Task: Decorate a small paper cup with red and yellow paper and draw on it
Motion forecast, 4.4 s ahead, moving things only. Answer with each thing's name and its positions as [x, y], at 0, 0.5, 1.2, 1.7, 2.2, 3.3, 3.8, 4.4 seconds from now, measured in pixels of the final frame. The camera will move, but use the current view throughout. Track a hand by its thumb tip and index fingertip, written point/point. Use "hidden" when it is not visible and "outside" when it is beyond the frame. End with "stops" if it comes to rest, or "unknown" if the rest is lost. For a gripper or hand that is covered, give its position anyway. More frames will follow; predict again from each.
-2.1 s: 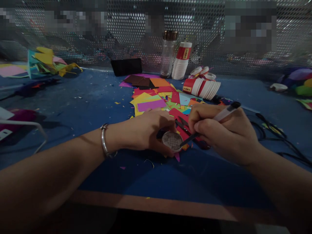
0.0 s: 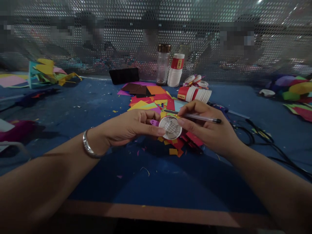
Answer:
small decorated paper cup: [170, 128] [165, 145] [163, 145] [163, 145] [163, 146] [162, 146] [163, 146] [163, 127]
black gel pen: [194, 116] [201, 115] [193, 126] [189, 127] [202, 122] [185, 133] [185, 134] [209, 111]
left hand: [170, 135]/[168, 127] [165, 142]/[164, 141] [166, 158]/[165, 141] [165, 158]/[165, 143] [165, 159]/[165, 142] [166, 160]/[165, 145] [166, 160]/[164, 145] [167, 136]/[157, 121]
right hand: [174, 121]/[179, 119] [185, 111]/[185, 119] [178, 120]/[181, 137] [174, 121]/[178, 140] [187, 114]/[185, 132] [169, 129]/[169, 143] [169, 131]/[169, 145] [192, 106]/[188, 109]

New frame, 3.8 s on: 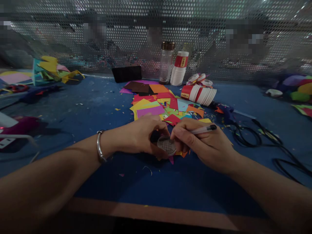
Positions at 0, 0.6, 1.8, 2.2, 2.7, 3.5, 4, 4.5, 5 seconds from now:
small decorated paper cup: [166, 145] [167, 125] [172, 136] [166, 149] [163, 153] stops
black gel pen: [191, 133] [218, 109] [195, 126] [195, 121] [209, 120] [195, 136] [194, 137] [195, 141] [189, 142]
left hand: [170, 159]/[168, 144] [171, 135]/[160, 120] [170, 134]/[165, 131] [166, 148]/[167, 140] [156, 161]/[163, 134] [163, 171]/[168, 151] [162, 171]/[168, 150] [161, 170]/[166, 150] [161, 170]/[169, 153]
right hand: [174, 129]/[174, 144] [200, 104]/[195, 106] [174, 130]/[177, 126] [179, 120]/[179, 125] [196, 107]/[190, 128] [181, 126]/[180, 151] [180, 127]/[178, 149] [178, 133]/[177, 155] [172, 138]/[169, 152]

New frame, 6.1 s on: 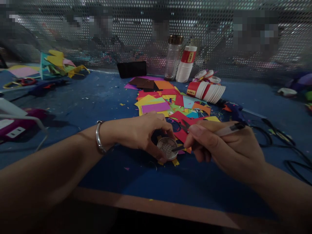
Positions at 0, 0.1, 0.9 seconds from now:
right hand: [188, 127]/[186, 152] [187, 128]/[185, 153] [185, 128]/[181, 147]

